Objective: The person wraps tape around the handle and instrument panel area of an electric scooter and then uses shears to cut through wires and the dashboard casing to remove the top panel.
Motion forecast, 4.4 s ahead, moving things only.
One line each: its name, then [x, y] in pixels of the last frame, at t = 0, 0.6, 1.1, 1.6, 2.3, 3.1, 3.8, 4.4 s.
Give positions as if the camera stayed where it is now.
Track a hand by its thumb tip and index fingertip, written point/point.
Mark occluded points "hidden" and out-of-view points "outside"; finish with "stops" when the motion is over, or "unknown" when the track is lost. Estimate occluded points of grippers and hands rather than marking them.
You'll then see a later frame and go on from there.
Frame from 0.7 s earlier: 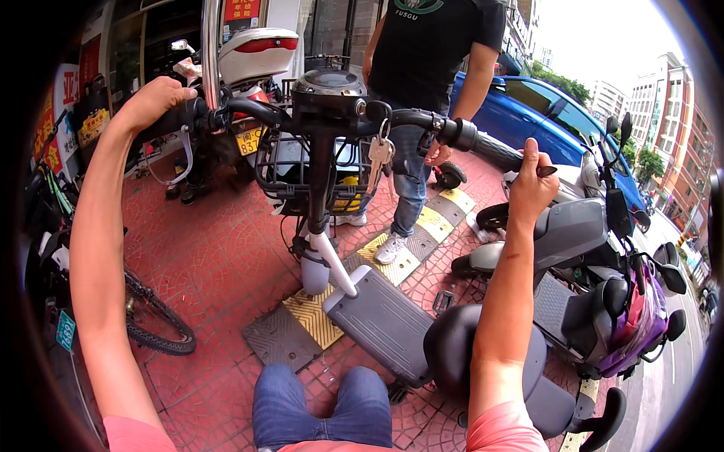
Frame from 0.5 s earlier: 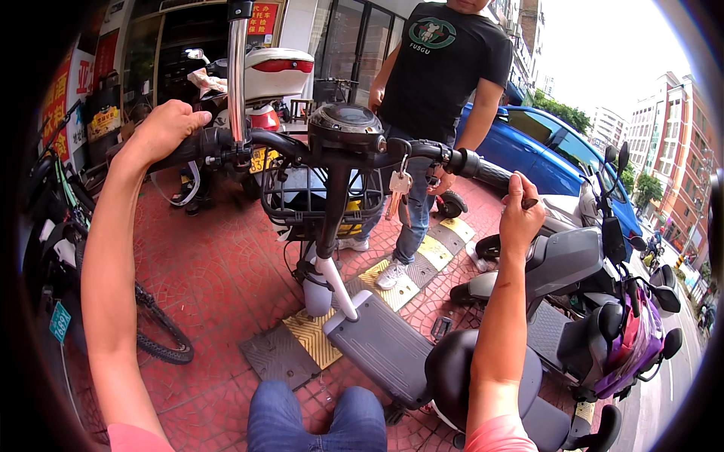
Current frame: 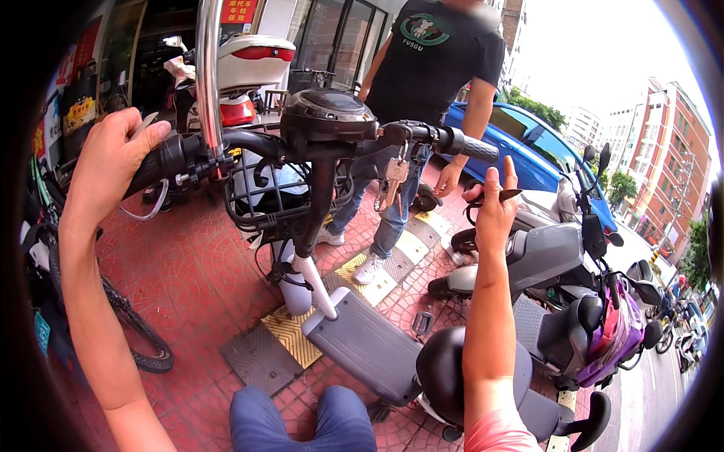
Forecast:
electric scooter with wire basket: [317, 243] [298, 234] [307, 245] [304, 265] [315, 210] [352, 246] [385, 156] [346, 180]
black-handled shears: [496, 198] [474, 200] [477, 198] [501, 190] [481, 202] [491, 187] [503, 97] [489, 116]
beige plastic casing frame: [148, 120] [151, 123] [154, 117] [167, 202] [184, 254] [40, 166] [380, 78] [440, 128]
left hand: [159, 125]/[123, 148] [163, 123]/[127, 145] [166, 116]/[129, 140] [129, 82]/[122, 109] [199, 261]/[187, 269] unknown
right hand: [490, 170]/[502, 158] [469, 175]/[489, 151] [472, 168]/[482, 145] [493, 161]/[495, 134] [473, 183]/[475, 155] [490, 189]/[478, 169] [483, 72]/[462, 94] [463, 106]/[457, 110]

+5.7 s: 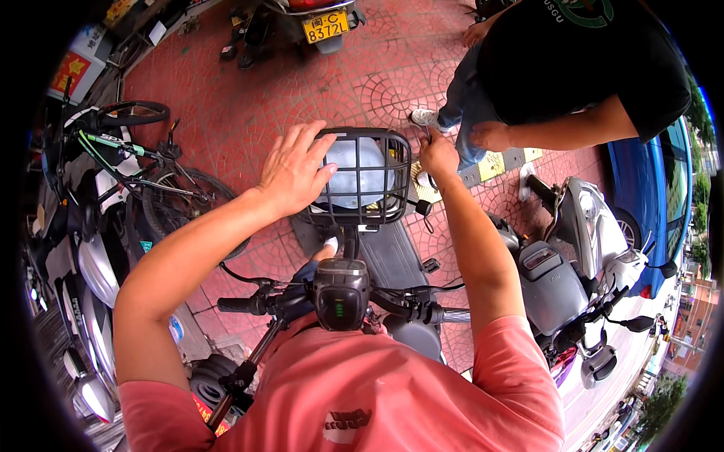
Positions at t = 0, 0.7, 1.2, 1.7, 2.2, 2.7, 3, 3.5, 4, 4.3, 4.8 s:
electric scooter with wire basket: [362, 271] [362, 271] [362, 271] [360, 263] [366, 269] [383, 255] [385, 261] [382, 266] [429, 253] stops
black-handled shears: [431, 169] [531, 221] [500, 333] [398, 339] [366, 336] hidden hidden hidden hidden hidden hidden
left hand: [329, 170]/[332, 140] [131, 212]/[131, 188] [193, 275]/[195, 270] [240, 275]/[239, 276] [264, 304]/[251, 281] [262, 286]/[261, 267] [255, 281]/[259, 259] [217, 273]/[240, 260] [199, 151]/[211, 142] [176, 117]/[182, 113] [172, 58]/[177, 60]
right hand: [422, 135]/[429, 129] [515, 214]/[511, 210] [507, 307]/[500, 303] [384, 335]/[391, 338] [343, 329]/[352, 316] [297, 354]/[317, 335] [291, 329]/[319, 310] [299, 342]/[325, 336] [281, 324]/[280, 322] [292, 210]/[291, 211] [276, 82]/[276, 87]

